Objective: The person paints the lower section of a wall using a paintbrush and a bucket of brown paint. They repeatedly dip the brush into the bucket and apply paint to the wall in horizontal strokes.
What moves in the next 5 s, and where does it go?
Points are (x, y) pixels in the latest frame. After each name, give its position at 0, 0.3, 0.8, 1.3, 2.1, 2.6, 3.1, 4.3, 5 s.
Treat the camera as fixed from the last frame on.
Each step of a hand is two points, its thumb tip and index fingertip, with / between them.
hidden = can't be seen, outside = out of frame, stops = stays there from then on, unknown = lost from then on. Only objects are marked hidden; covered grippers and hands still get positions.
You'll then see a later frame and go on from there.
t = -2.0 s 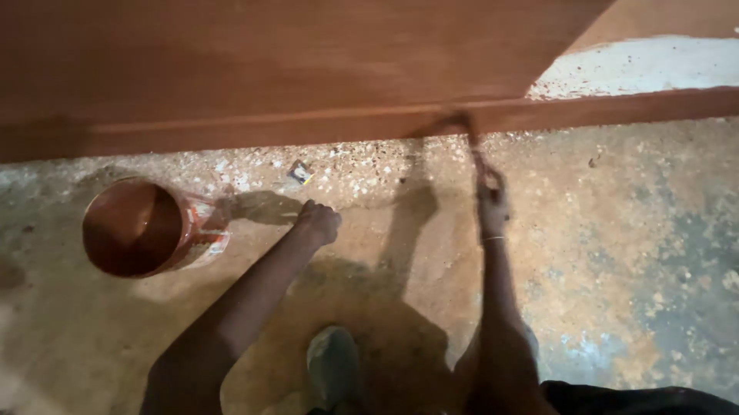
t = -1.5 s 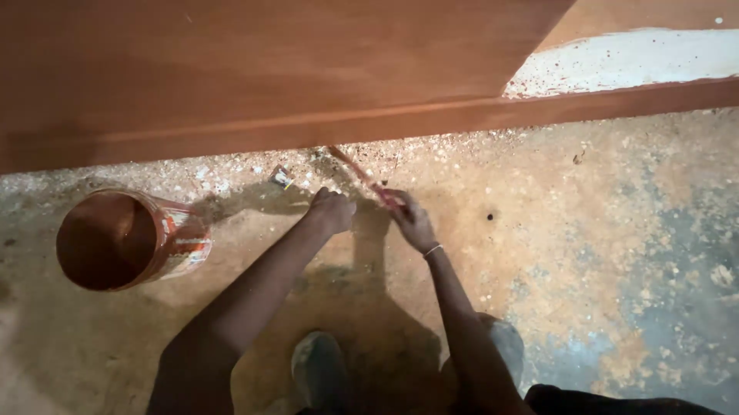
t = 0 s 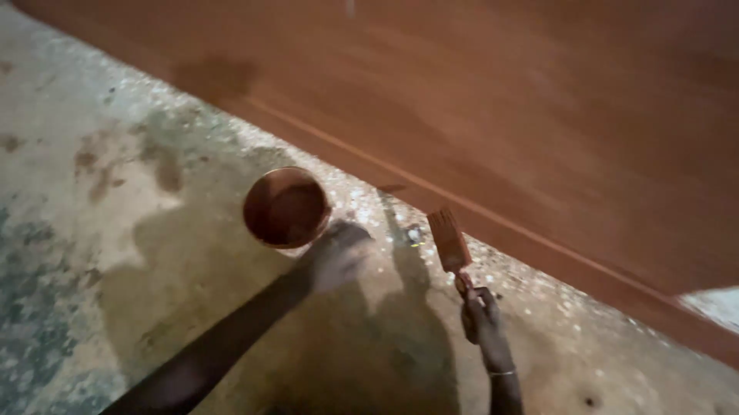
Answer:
paintbrush with red handle: (455, 256) (435, 262) (417, 240) (319, 214) (300, 209) (294, 202) (272, 192) (308, 234) (304, 164)
left hand: (362, 250)/(359, 245) (255, 180)/(251, 180) (277, 192)/(273, 197) (281, 185)/(279, 192) (251, 213)/(255, 219) (248, 208)/(251, 218) (249, 209)/(249, 216) (262, 212)/(267, 210) (261, 220)/(272, 224)
right hand: (470, 296)/(468, 299) (458, 300)/(457, 302) (440, 282)/(441, 279) (350, 236)/(347, 227) (320, 217)/(323, 207) (295, 199)/(308, 199) (278, 195)/(292, 194) (327, 246)/(326, 268) (309, 213)/(307, 214)

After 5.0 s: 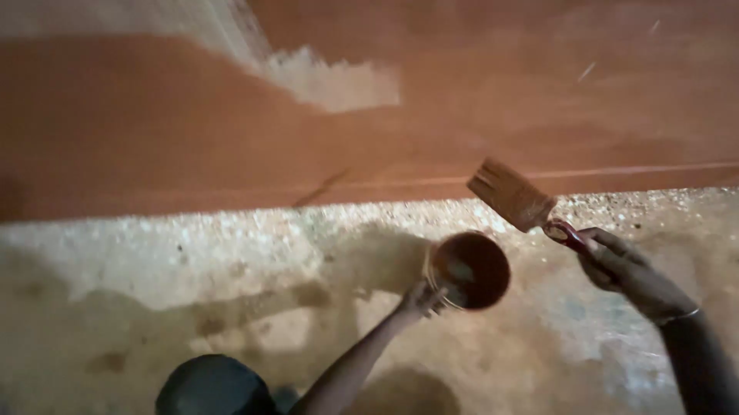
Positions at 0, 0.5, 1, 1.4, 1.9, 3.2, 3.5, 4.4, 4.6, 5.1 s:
paintbrush with red handle: (529, 211) (413, 177) (300, 133) (361, 131) (410, 150) (381, 160) (323, 171) (453, 160) (441, 157) (430, 149)
left hand: (445, 289)/(442, 287) (392, 173)/(388, 176) (372, 168)/(366, 174) (358, 136)/(356, 140) (383, 148)/(374, 150) (400, 156)/(396, 170) (370, 171)/(364, 159) (364, 156)/(359, 160) (386, 165)/(380, 156) (384, 172)/(383, 162)
right hand: (590, 247)/(578, 250) (411, 245)/(415, 233) (322, 189)/(325, 199) (356, 186)/(357, 194) (415, 181)/(403, 186) (387, 191)/(380, 196) (342, 189)/(332, 202) (443, 175)/(434, 186) (431, 171)/(426, 184) (435, 164)/(421, 175)

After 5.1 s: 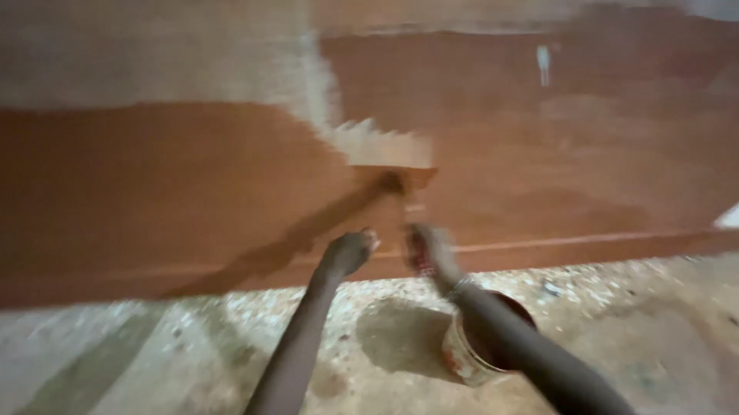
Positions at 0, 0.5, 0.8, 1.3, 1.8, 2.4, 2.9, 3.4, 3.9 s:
paintbrush with red handle: (412, 212) (351, 227) (454, 209) (362, 220) (440, 200) (470, 202) (372, 214) (440, 207) (508, 197)
left hand: (372, 244)/(369, 236) (370, 234)/(375, 229) (367, 238)/(366, 233) (374, 235)/(371, 227) (377, 229)/(376, 227) (366, 236)/(366, 229) (357, 241)/(355, 237) (387, 239)/(385, 236) (390, 241)/(387, 238)
right hand: (419, 224)/(408, 235) (369, 236)/(365, 249) (447, 214)/(436, 231) (382, 232)/(377, 240) (438, 211)/(425, 221) (456, 209)/(448, 221) (389, 227)/(376, 236) (439, 221)/(430, 231) (497, 203)/(486, 212)

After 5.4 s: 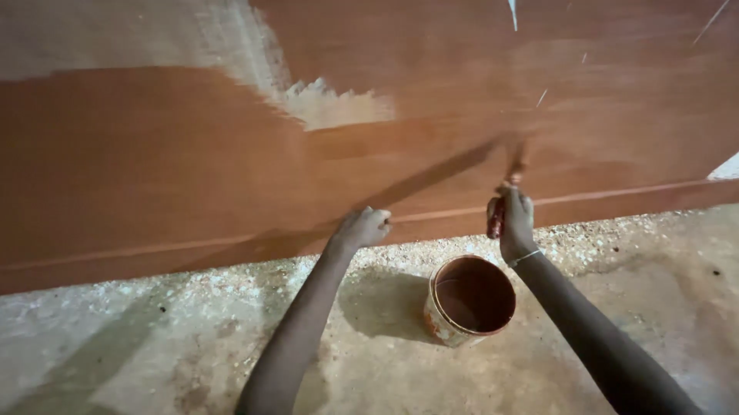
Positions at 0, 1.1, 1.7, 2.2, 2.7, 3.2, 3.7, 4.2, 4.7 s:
paintbrush with red handle: (510, 181) (390, 190) (402, 187) (314, 191) (338, 190) (406, 189) (288, 210) (431, 186) (417, 180)
left hand: (387, 224)/(386, 222) (347, 234)/(344, 233) (326, 239)/(323, 236) (330, 228)/(329, 224) (338, 229)/(340, 225) (323, 232)/(320, 228) (326, 247)/(324, 239) (323, 238)/(322, 235) (340, 234)/(336, 232)
right hand: (499, 184)/(492, 199) (385, 199)/(384, 215) (385, 197)/(384, 207) (328, 204)/(322, 216) (339, 205)/(335, 215) (398, 198)/(394, 212) (299, 225)/(296, 228) (414, 195)/(409, 210) (423, 192)/(418, 205)

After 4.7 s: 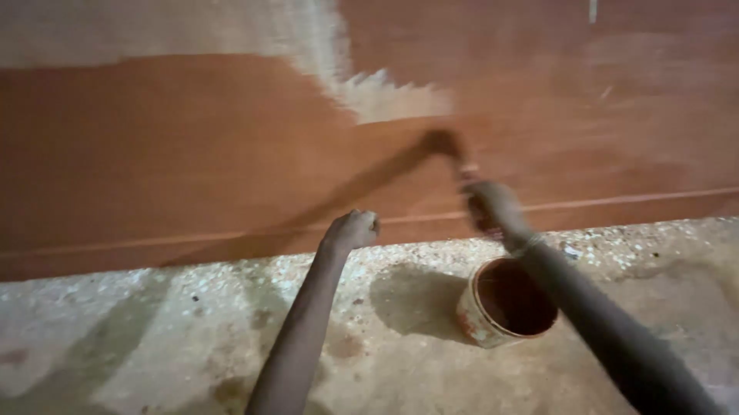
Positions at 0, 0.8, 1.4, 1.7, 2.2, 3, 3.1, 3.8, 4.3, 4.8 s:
paintbrush with red handle: (465, 174) (526, 165) (452, 180) (575, 167) (420, 199) (460, 197) (497, 188) (433, 187) (535, 165) (591, 157)
left hand: (378, 227)/(373, 225) (421, 225)/(419, 222) (432, 217)/(428, 213) (423, 216)/(421, 214) (412, 224)/(409, 220) (427, 221)/(429, 192) (427, 220)/(429, 192) (421, 222)/(421, 205) stops
right hand: (471, 187)/(466, 199) (529, 183)/(513, 189) (470, 197)/(456, 201) (565, 181)/(556, 191) (441, 214)/(431, 212) (480, 211)/(470, 214) (510, 201)/(496, 205) (459, 199)/(445, 203) (529, 172)/(521, 194) (578, 168)/(574, 182)

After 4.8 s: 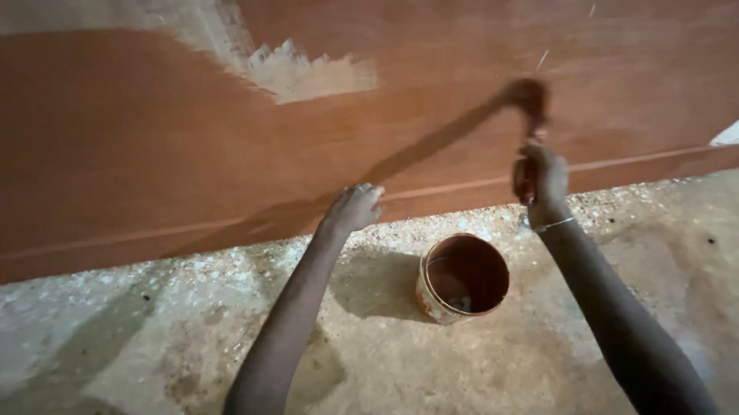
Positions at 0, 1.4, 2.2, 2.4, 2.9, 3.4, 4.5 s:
paintbrush with red handle: (536, 133) (368, 179) (353, 172) (319, 197) (325, 176) (413, 165) (327, 179)
left hand: (377, 207)/(378, 190) (312, 220)/(311, 211) (288, 213)/(287, 209) (282, 213)/(284, 203) (286, 217)/(289, 202) (287, 213)/(289, 202) (321, 205)/(321, 204)
right hand: (524, 144)/(520, 159) (379, 190)/(371, 194) (353, 192)/(356, 204) (329, 199)/(332, 211) (333, 187)/(328, 199) (397, 174)/(393, 182) (358, 187)/(352, 190)

